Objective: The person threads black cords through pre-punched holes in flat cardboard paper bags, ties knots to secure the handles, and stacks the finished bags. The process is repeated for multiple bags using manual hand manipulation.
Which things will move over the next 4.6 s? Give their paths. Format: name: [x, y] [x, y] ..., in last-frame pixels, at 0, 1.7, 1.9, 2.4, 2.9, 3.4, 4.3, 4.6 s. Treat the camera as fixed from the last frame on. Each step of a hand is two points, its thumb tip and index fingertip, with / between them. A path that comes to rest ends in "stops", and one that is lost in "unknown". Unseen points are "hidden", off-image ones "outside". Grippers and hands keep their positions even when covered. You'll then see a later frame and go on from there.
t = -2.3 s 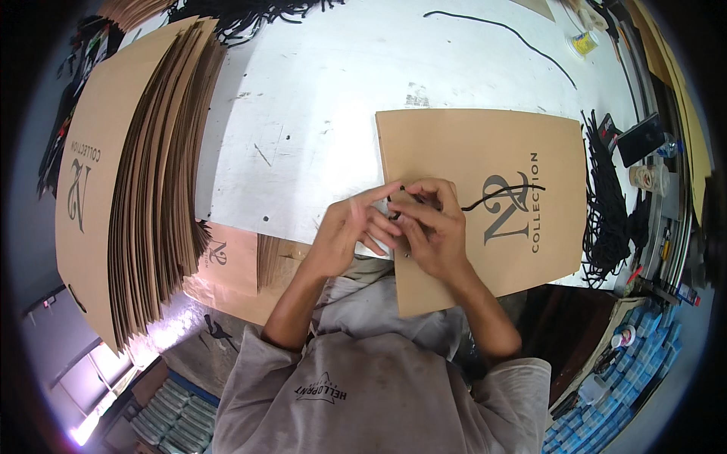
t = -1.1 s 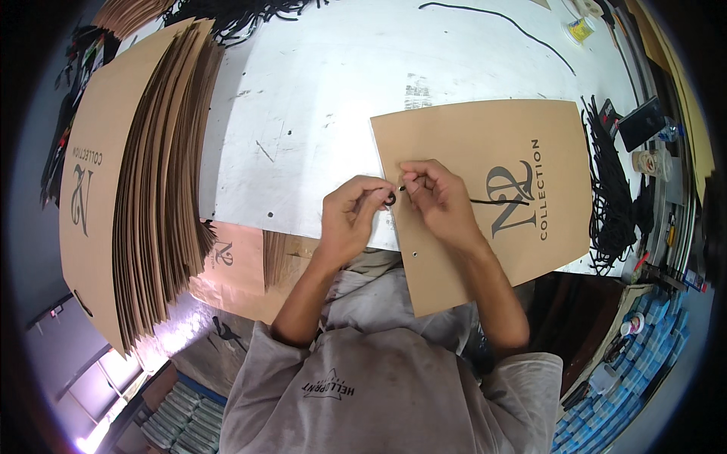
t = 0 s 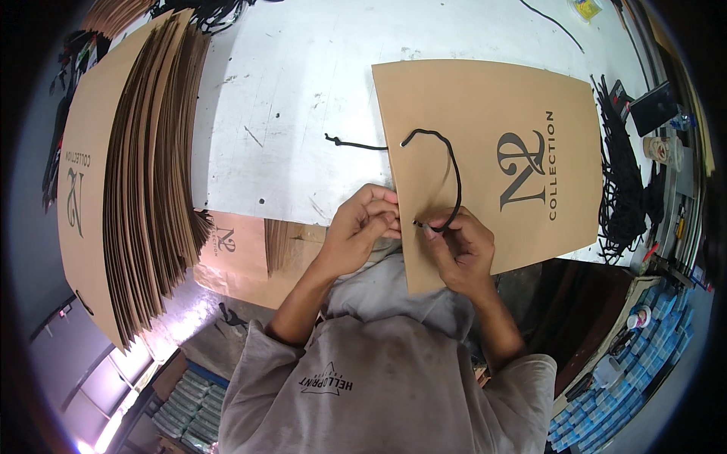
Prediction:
brown paper bag with logo: [488, 170] [493, 170] [494, 170] [494, 162] [503, 154] [504, 122] [464, 152] [460, 151]
black cord: [437, 135] [411, 168] [412, 168] [411, 157] [399, 154] [344, 8] [326, 152] [326, 152]
left hand: [392, 218]/[395, 199] [393, 228]/[399, 216] [398, 226]/[403, 216] [361, 257]/[364, 248] [288, 178]/[283, 170] [272, 158]/[273, 154] [328, 138]/[318, 131] [336, 141]/[321, 128]
right hand: [429, 229]/[434, 226] [412, 222]/[409, 223] [411, 220]/[407, 222] [394, 225]/[390, 207] [531, 80]/[548, 50] [529, 237]/[531, 220] [590, 126]/[599, 128] [584, 93]/[588, 93]

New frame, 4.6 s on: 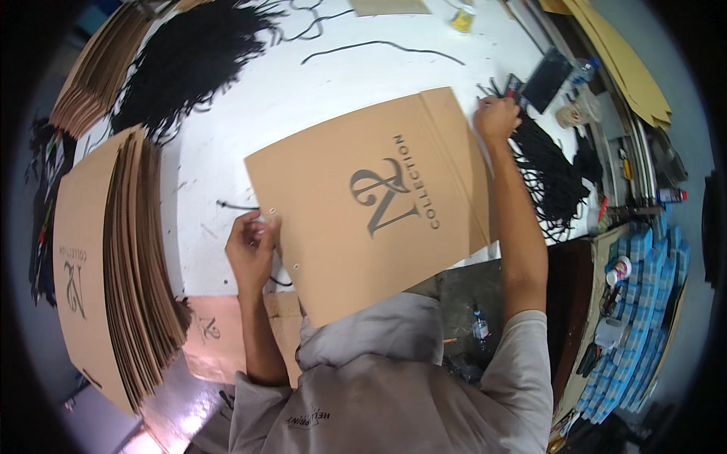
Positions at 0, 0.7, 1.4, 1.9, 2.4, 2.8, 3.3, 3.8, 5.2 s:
brown paper bag with logo: [375, 202] [386, 214] [379, 221] [381, 222] [383, 218] [378, 218] [379, 217] [379, 217] [389, 210]
black cord: [491, 96] [368, 159] [353, 175] [356, 185] [352, 202] [346, 199] [321, 199] [318, 193] [344, 205]
left hand: [272, 222]/[260, 214] [304, 239]/[301, 215] [299, 259]/[294, 240] [286, 254]/[280, 237] [266, 266]/[263, 262] [275, 240]/[310, 233] [292, 251]/[287, 246] [298, 247]/[298, 238] [331, 262]/[318, 248]
right hand: [480, 104]/[485, 101] [323, 228]/[321, 223] [314, 246]/[308, 240] [311, 257]/[300, 240] [313, 256]/[304, 241] [309, 262]/[303, 257] [307, 245]/[299, 237] [311, 240]/[308, 240] [369, 272]/[367, 267]

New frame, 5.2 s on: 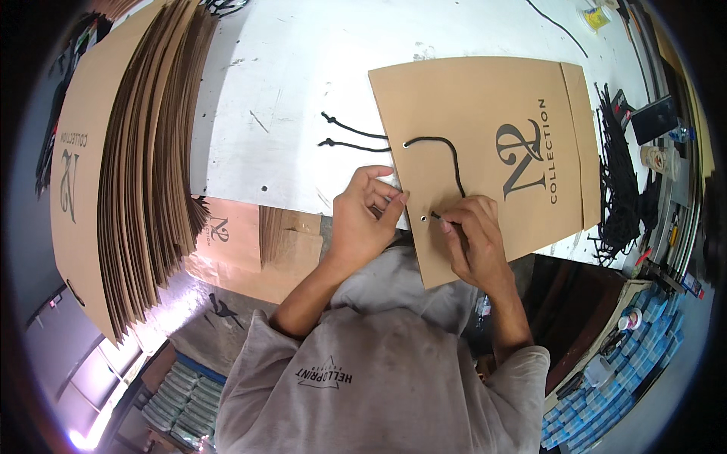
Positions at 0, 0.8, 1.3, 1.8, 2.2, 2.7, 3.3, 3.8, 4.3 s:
brown paper bag with logo: [491, 165] [489, 165] [498, 160] [495, 156] [491, 158] [494, 154] [493, 148] hidden [39, 225]
black cord: [354, 131] [354, 131] [354, 131] [354, 131] [354, 131] [354, 131] [346, 100] [185, 201] [98, 301]
black cord: [443, 140] [443, 143] [413, 160] [415, 154] [408, 154] [409, 153] [394, 150] hidden [41, 299]
left hand: [404, 197]/[391, 176] [412, 224]/[414, 190] [358, 218]/[357, 214] [383, 209]/[374, 205] [386, 210]/[385, 197] [384, 211]/[392, 206] [267, 154]/[259, 146] [278, 143]/[269, 143] [283, 136]/[278, 137]
right hand: [446, 225]/[447, 219] [436, 226]/[441, 217] [394, 235]/[398, 218] [402, 204]/[400, 194] [404, 219]/[404, 213] [406, 209]/[401, 203] [496, 107]/[511, 50] unknown

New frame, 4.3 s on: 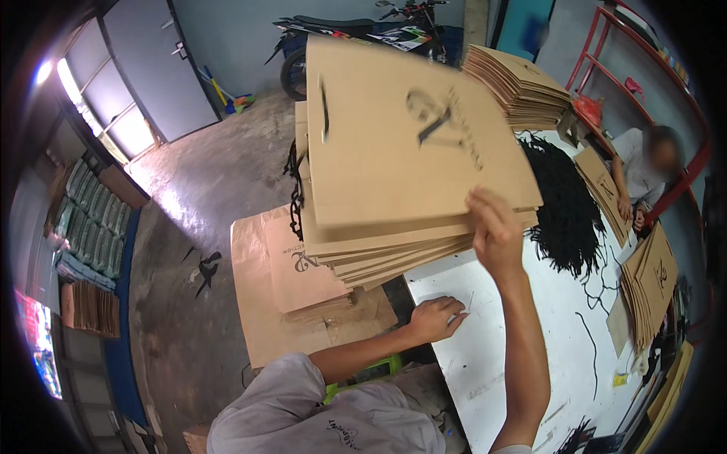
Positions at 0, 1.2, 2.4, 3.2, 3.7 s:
brown paper bag with logo: [415, 136] [472, 190] stops
black cord: [325, 108] [328, 155] stops
left hand: [462, 315]/[458, 311] [471, 322]/[475, 306] [450, 360]/[451, 342] [446, 343]/[448, 325] outside/[537, 437]
right hand: [485, 215]/[475, 199] [481, 427]/[485, 422] outside unknown

